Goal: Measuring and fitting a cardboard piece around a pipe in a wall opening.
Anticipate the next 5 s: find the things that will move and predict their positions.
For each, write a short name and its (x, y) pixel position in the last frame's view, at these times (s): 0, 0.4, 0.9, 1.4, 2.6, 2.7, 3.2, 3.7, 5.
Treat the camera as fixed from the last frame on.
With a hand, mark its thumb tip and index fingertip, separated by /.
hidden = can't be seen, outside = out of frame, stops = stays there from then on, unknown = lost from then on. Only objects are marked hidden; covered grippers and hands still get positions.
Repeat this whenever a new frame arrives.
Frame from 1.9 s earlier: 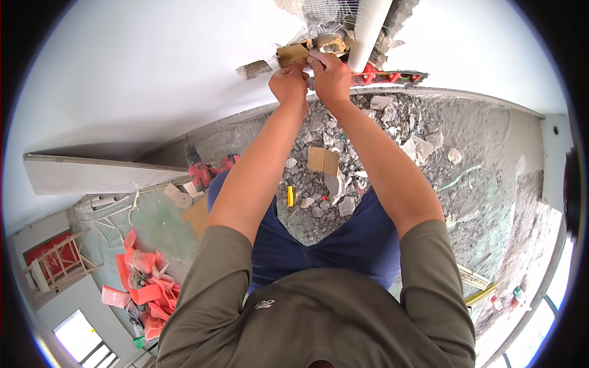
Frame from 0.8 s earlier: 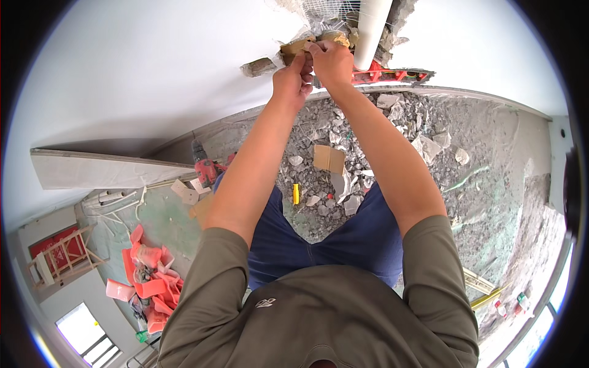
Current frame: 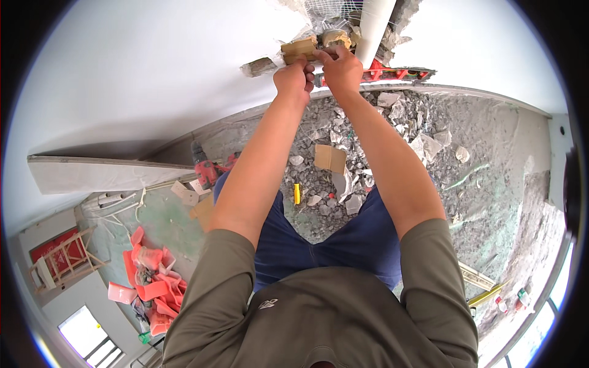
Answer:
small brown cardboard piece: (329, 158) (329, 158) (329, 158) (329, 158) (329, 158) (329, 158) (329, 158) (329, 158) (288, 112)
left hand: (304, 56)/(307, 63) (302, 58)/(306, 62) (307, 61)/(308, 65) (302, 59)/(305, 73) (302, 67)/(304, 64) (301, 64)/(304, 64) (300, 58)/(305, 71) (296, 59)/(304, 71) (277, 104)/(275, 120)
right hand: (317, 53)/(325, 54) (321, 58)/(324, 60) (322, 58)/(326, 61) (315, 59)/(332, 63) (301, 52)/(335, 53) (303, 50)/(336, 52) (318, 56)/(336, 59) (313, 57)/(333, 56) (302, 115)/(304, 109)

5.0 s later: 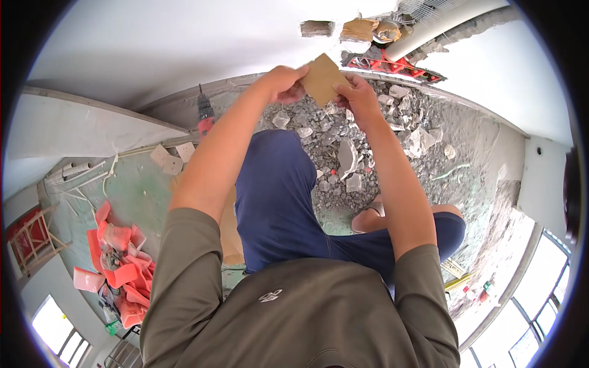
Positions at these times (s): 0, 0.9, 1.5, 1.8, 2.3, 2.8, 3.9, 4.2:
small brown cardboard piece: (323, 80) (313, 52) (312, 45) (314, 47) (313, 42) stops
left hand: (309, 70)/(303, 86) (300, 42)/(305, 51) (300, 37)/(298, 48) (303, 34)/(301, 47) (299, 33)/(303, 44) (302, 32)/(307, 38) (298, 36)/(303, 41) (305, 34)/(310, 38)
right hand: (336, 86)/(335, 82) (323, 41)/(322, 53) (323, 37)/(323, 48) (321, 39)/(321, 50) (321, 38)/(320, 50) (323, 48)/(330, 33) (329, 48)/(323, 32) (330, 43)/(323, 34)

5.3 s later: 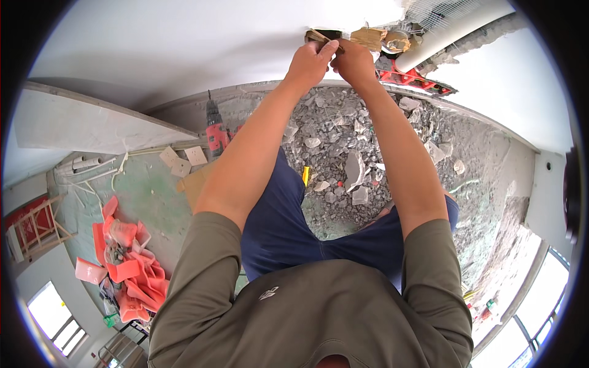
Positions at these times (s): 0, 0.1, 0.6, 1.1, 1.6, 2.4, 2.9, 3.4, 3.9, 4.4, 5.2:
left hand: (334, 44)/(331, 52) (332, 42)/(326, 46) (329, 39)/(323, 48) (326, 45)/(329, 40) (332, 46)/(327, 40) (319, 39)/(313, 45) (321, 40)/(314, 44) (317, 41)/(320, 34) (320, 57)/(325, 44) (318, 65)/(330, 44) (306, 67)/(320, 50)
right hand: (335, 51)/(331, 48) (334, 51)/(331, 48) (334, 48)/(327, 46) (332, 48)/(327, 49) (340, 47)/(334, 45) (321, 74)/(332, 50) (321, 69)/(330, 44) (315, 76)/(331, 46) (323, 81)/(331, 46) (322, 77)/(325, 62) (320, 41)/(324, 45)

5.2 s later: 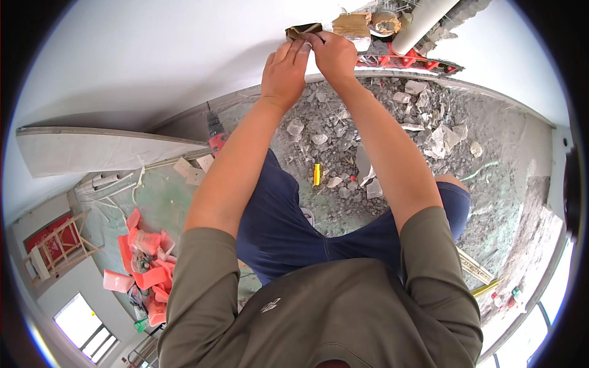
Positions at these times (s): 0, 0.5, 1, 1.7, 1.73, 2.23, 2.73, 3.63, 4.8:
left hand: (297, 65)/(308, 46) (298, 78)/(302, 50) (300, 74)/(302, 45) (298, 71)/(298, 45) (297, 71)/(298, 46) (305, 69)/(301, 41) (308, 65)/(301, 38) (313, 57)/(302, 34) (315, 57)/(307, 31)
right hand: (307, 36)/(313, 40) (307, 32)/(313, 41) (324, 60)/(304, 33) (324, 63)/(308, 34) (324, 63)/(309, 34) (315, 58)/(313, 28) (322, 56)/(320, 26) (324, 63)/(321, 30) (350, 54)/(340, 26)

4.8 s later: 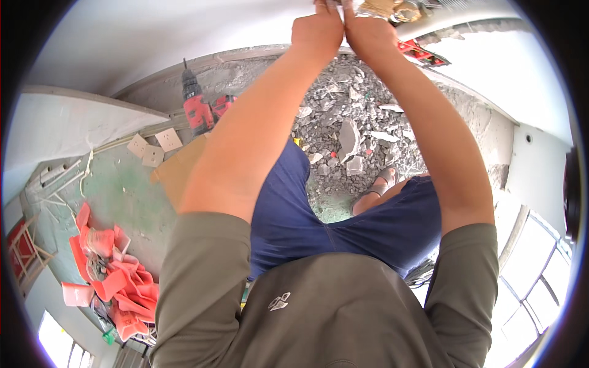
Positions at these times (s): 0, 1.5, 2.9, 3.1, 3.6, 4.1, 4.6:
left hand: (327, 24)/outside (315, 24)/outside (376, 39)/(379, 14) (367, 38)/(373, 13) (351, 41)/(367, 17) (351, 41)/(366, 16) (360, 46)/(373, 24)
right hand: (358, 29)/(352, 1) (347, 27)/outside (410, 138)/(409, 117) (399, 100)/(398, 94) (374, 14)/(371, 19) (372, 11)/(369, 20) (393, 44)/(388, 46)

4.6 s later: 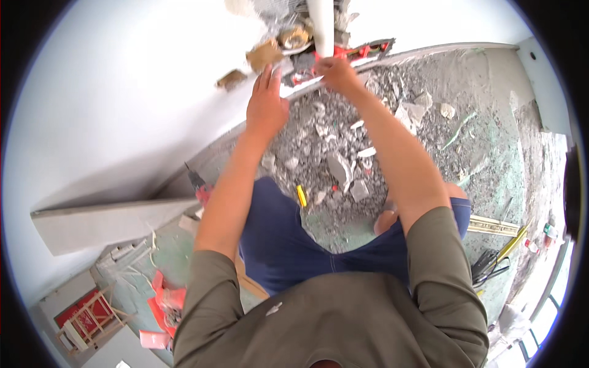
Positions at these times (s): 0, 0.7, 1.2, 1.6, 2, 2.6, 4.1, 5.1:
large flattened cardboard sheet: (247, 281) (247, 281) (203, 259) (198, 251) (207, 247) (218, 331) hidden hidden
left hand: (279, 97)/(276, 71) (283, 230)/(283, 236) (267, 257)/(262, 248) (258, 244)/(253, 233) (262, 255)/(263, 244) (243, 306)/(245, 297) unknown
right hand: (316, 66)/(317, 70) (339, 177)/(335, 171) (307, 195)/(304, 191) (306, 197)/(306, 195) (306, 196)/(306, 193) (342, 142)/(339, 138) unknown

